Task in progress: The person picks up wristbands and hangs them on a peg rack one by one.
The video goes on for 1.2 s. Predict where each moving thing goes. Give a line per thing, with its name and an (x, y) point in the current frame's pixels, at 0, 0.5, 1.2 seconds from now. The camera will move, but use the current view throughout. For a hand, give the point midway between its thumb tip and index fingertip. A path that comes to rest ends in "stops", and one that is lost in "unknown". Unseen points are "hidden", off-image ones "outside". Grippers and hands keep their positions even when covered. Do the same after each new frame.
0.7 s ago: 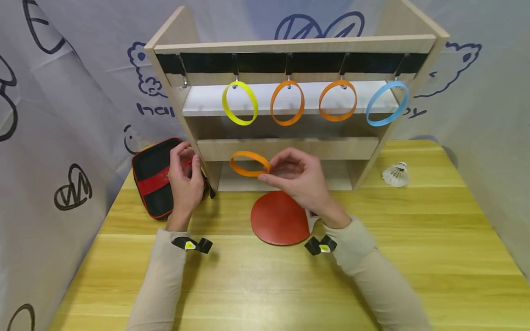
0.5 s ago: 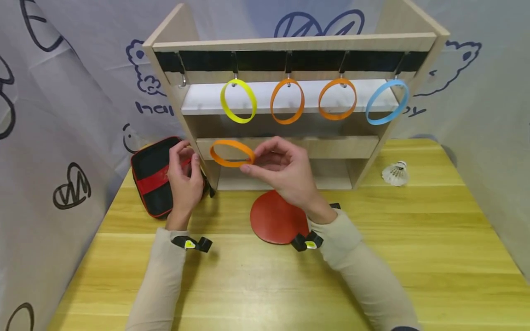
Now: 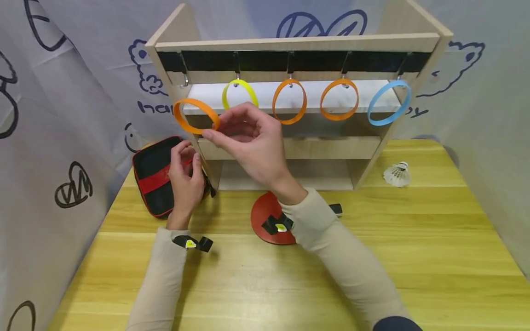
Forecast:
orange silicone wristband: (195, 116) (193, 99) (193, 104)
right hand: (216, 133) (207, 116) (230, 149)

